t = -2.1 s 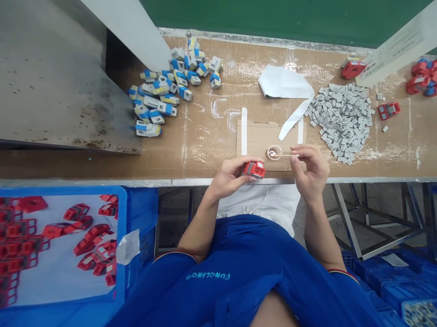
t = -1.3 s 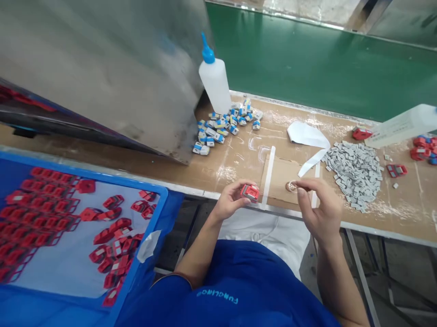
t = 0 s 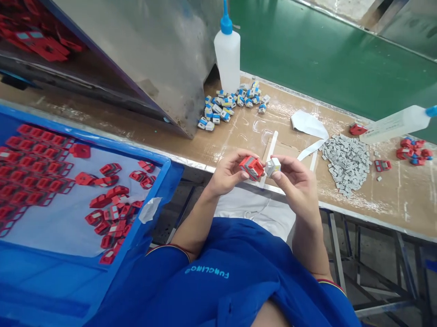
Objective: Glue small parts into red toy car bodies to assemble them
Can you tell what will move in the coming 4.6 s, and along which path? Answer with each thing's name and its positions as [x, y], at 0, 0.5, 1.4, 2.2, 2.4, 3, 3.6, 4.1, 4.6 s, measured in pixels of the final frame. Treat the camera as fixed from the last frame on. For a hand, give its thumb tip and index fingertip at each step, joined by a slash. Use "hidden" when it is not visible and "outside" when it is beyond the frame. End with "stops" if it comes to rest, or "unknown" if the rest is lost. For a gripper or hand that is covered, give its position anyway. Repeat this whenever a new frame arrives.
red toy car body: [253, 167] [264, 164] [275, 161] [299, 165] [302, 169] [291, 163] [290, 166] [285, 166] [282, 168]
white, blue and yellow toy part: [272, 166] [279, 165] [284, 170] [295, 180] [297, 182] [288, 176] [284, 178] [280, 179] [277, 180]
left hand: [250, 178]/[258, 160] [268, 177]/[271, 157] [282, 172]/[289, 146] [294, 196]/[302, 157] [296, 195]/[306, 161] [281, 191]/[291, 155] [274, 189]/[287, 158] [272, 191]/[281, 156] [267, 189]/[278, 158]
right hand: [271, 171]/[270, 160] [272, 172]/[277, 161] [283, 176]/[286, 163] [295, 189]/[299, 159] [295, 193]/[300, 162] [287, 186]/[301, 152] [285, 190]/[300, 159] [279, 191]/[297, 156] [276, 194]/[295, 162]

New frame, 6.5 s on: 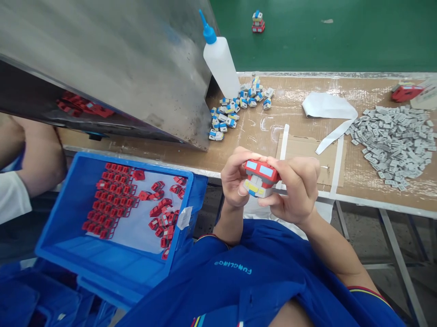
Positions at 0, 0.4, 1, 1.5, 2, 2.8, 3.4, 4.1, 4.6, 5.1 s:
red toy car body: [261, 171] [276, 168] [281, 173] [285, 176] [284, 179] [284, 163] [285, 176] [286, 167] [297, 170] [311, 178]
white, blue and yellow toy part: [255, 187] [274, 184] [280, 189] [283, 191] [281, 192] [284, 177] [275, 167] [279, 170] [296, 185] [310, 193]
left hand: [241, 194]/[259, 157] [266, 195]/[274, 161] [276, 201]/[280, 163] [278, 204]/[282, 164] [277, 203]/[281, 168] [280, 181]/[281, 161] [270, 161]/[274, 178] [271, 169]/[279, 161] [293, 196]/[291, 162] [308, 201]/[307, 170]
right hand: [257, 210]/[268, 160] [278, 194]/[283, 156] [285, 196]/[287, 162] [289, 199]/[289, 165] [288, 199]/[288, 170] [288, 182]/[288, 153] [271, 185]/[279, 174] [280, 174]/[282, 154] [338, 176]/[292, 170] [361, 180]/[306, 177]

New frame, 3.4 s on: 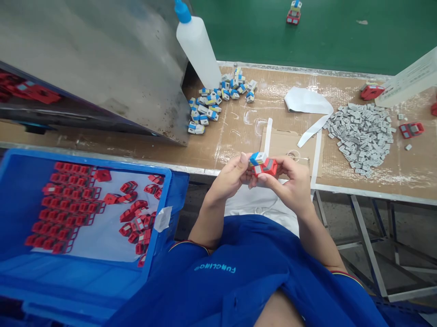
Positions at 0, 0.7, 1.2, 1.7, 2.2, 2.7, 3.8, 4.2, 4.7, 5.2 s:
red toy car body: [268, 168] [269, 159] [279, 162] [292, 168] [297, 171] [302, 170] [276, 156] [272, 178] [281, 178] [279, 181]
white, blue and yellow toy part: [258, 159] [262, 162] [278, 176] [290, 183] [296, 186] [301, 186] [271, 165] [272, 165] [283, 162] [281, 165]
left hand: [252, 153]/[258, 171] [254, 161]/[262, 154] [275, 187]/[273, 154] [289, 191]/[288, 161] [293, 193]/[295, 162] [298, 194]/[299, 160] [264, 162]/[270, 153] [268, 153]/[266, 175] [281, 195]/[282, 154] [277, 190]/[280, 158]
right hand: [254, 177]/[263, 167] [263, 166]/[265, 146] [316, 165]/[274, 161] [335, 167]/[287, 168] [338, 170]/[294, 172] [338, 166]/[298, 172] [275, 180]/[284, 154] [273, 182]/[269, 162] [284, 188]/[286, 157] [282, 190]/[290, 159]

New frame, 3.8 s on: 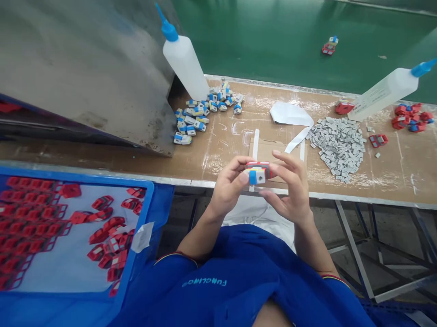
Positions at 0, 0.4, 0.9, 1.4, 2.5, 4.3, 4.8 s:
red toy car body: [260, 169] [260, 188] [268, 189] [266, 193] [256, 85] [329, 35] [329, 35]
white, blue and yellow toy part: [256, 177] [258, 176] [268, 173] [267, 177] [265, 57] [333, 24] [333, 24]
left hand: [249, 175]/[255, 164] [253, 165]/[252, 186] [267, 206]/[266, 167] [263, 202]/[264, 171] [254, 89]/[255, 77] unknown
right hand: [260, 191]/[267, 167] [259, 193]/[254, 174] [269, 200]/[270, 169] [268, 201]/[273, 171] [313, 157]/[314, 145] [319, 163]/[315, 164] [314, 164]/[310, 166]

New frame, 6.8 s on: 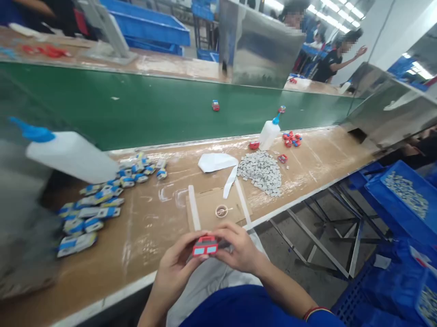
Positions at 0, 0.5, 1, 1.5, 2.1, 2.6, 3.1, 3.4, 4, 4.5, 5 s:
thin glue applicator stick: [226, 211] [226, 210] [229, 209] [229, 207] [231, 206] [228, 208] [218, 219] [216, 219] [214, 223] [226, 210] [227, 209]
red toy car body: [206, 246] [189, 232] [197, 227] [206, 228] [208, 226] [210, 225] [209, 226] [209, 226] [208, 226] [203, 228] [202, 230]
left hand: [208, 250]/[204, 236] [190, 235]/[189, 225] [200, 233]/[198, 219] [207, 233]/[208, 217] [208, 227]/[210, 217] [209, 227]/[212, 217] [209, 227]/[213, 216] [209, 227]/[214, 216] [209, 228]/[213, 217] [204, 233]/[207, 216] [204, 236]/[205, 218]
right hand: [208, 258]/[204, 238] [221, 214]/[223, 207] [229, 209]/[227, 210] [229, 204]/[228, 206] [235, 199]/[235, 202] [230, 203]/[231, 204] [220, 216]/[217, 218] [218, 218]/[214, 221] [216, 222]/[211, 226] [229, 210]/[225, 205] [248, 179]/[244, 180]

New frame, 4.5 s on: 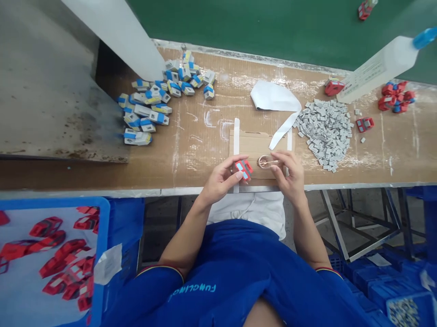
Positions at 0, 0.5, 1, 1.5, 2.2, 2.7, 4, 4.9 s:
red toy car body: [243, 170] [242, 171] [241, 172] [242, 172] [246, 177] [247, 179] [245, 191] [246, 199]
small grey plastic piece: hidden hidden hidden hidden [280, 182] [254, 180] [253, 190] hidden
left hand: [244, 175]/[249, 159] [243, 178]/[247, 160] [242, 177]/[247, 160] [243, 178]/[248, 159] [246, 187]/[251, 167] [248, 188]/[253, 166] [248, 202]/[251, 184] [249, 207]/[251, 194]
right hand: [276, 164]/[271, 156] [301, 137]/[295, 136] [304, 141]/[298, 137] [302, 147]/[295, 147] [282, 178]/[282, 175] [254, 181]/[254, 180] [250, 191]/[250, 193] [252, 203]/[256, 206]

